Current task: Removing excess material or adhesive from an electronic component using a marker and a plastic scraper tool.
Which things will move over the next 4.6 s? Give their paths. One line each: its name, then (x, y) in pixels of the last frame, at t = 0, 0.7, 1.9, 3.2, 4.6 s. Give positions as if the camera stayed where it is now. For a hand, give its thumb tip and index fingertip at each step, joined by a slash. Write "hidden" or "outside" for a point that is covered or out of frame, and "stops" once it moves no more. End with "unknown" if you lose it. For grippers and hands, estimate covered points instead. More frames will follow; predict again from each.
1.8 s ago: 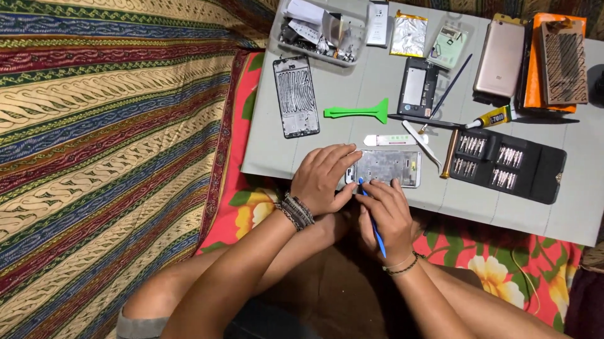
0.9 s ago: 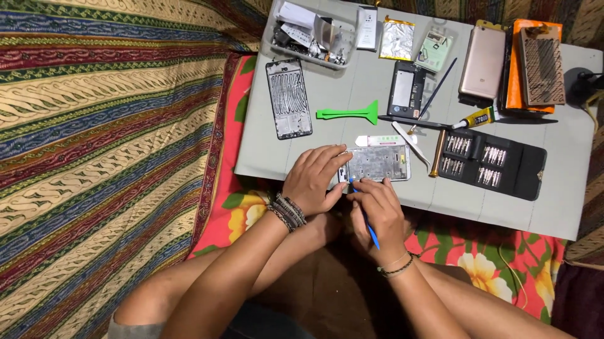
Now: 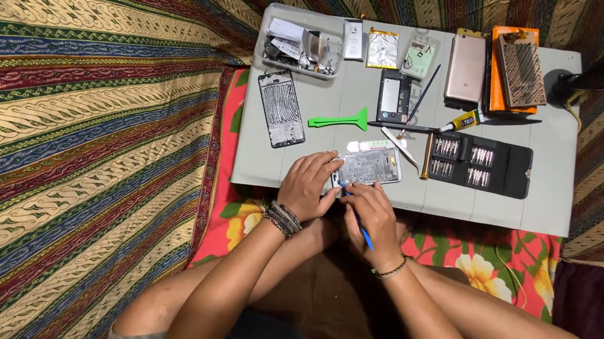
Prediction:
blue plastic pry stick: (358, 218) (354, 212) (353, 209) (352, 204) (355, 208)

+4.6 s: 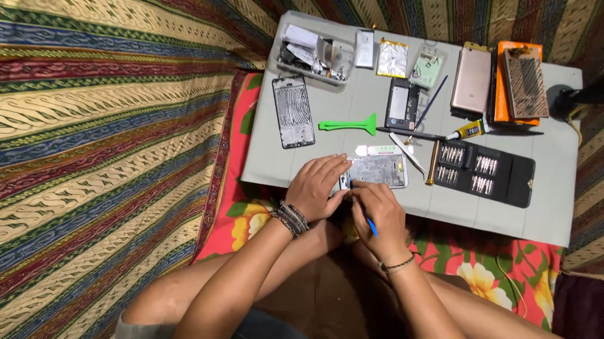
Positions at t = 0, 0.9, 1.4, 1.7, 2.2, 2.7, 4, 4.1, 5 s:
blue plastic pry stick: (363, 209) (363, 206) (366, 214) (363, 208) (363, 204) (368, 198) (363, 201) stops
right hand: (355, 199)/(348, 198) (354, 196)/(348, 195) (354, 203)/(349, 193) (357, 199)/(349, 189) (357, 197)/(349, 191) (362, 189)/(351, 182) stops

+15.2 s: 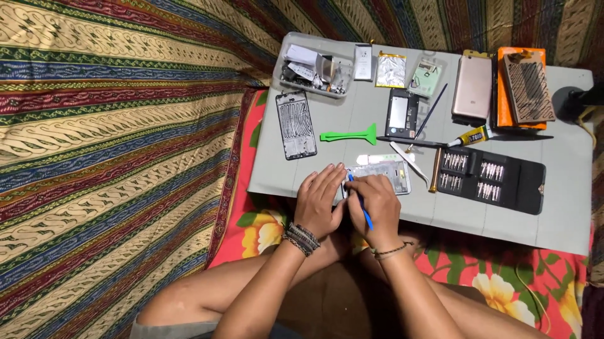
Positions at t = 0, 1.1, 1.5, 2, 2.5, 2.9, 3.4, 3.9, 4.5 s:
blue plastic pry stick: (361, 201) (366, 207) (365, 202) (366, 200) (367, 201) (377, 194) (378, 184) stops
right hand: (353, 193)/(347, 189) (357, 197)/(350, 188) (357, 190)/(351, 183) (358, 187)/(351, 183) (357, 187)/(351, 184) (363, 183)/(355, 180) (368, 173)/(356, 168) (371, 174)/(361, 166) (369, 173)/(361, 167)

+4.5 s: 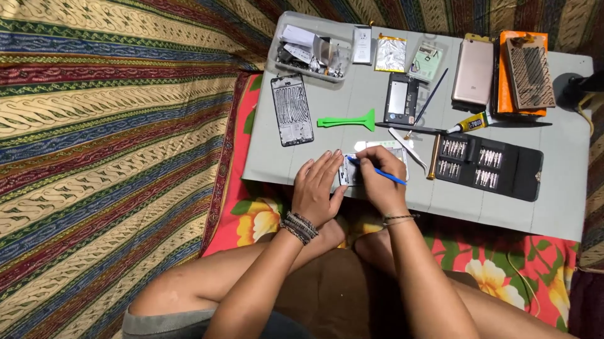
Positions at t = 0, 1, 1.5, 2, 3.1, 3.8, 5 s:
blue plastic pry stick: (377, 171) (374, 147) (382, 158) (373, 164) (395, 157) (415, 90) (415, 90)
green plastic scraper: (347, 121) (347, 121) (347, 121) (347, 121) (347, 121) (347, 121) (358, 175)
right hand: (367, 160)/(358, 155) (356, 146)/(348, 143) (362, 148)/(357, 142) (357, 152)/(351, 146) (376, 138)/(372, 136) (389, 103)/(409, 99) (355, 171)/(353, 162)

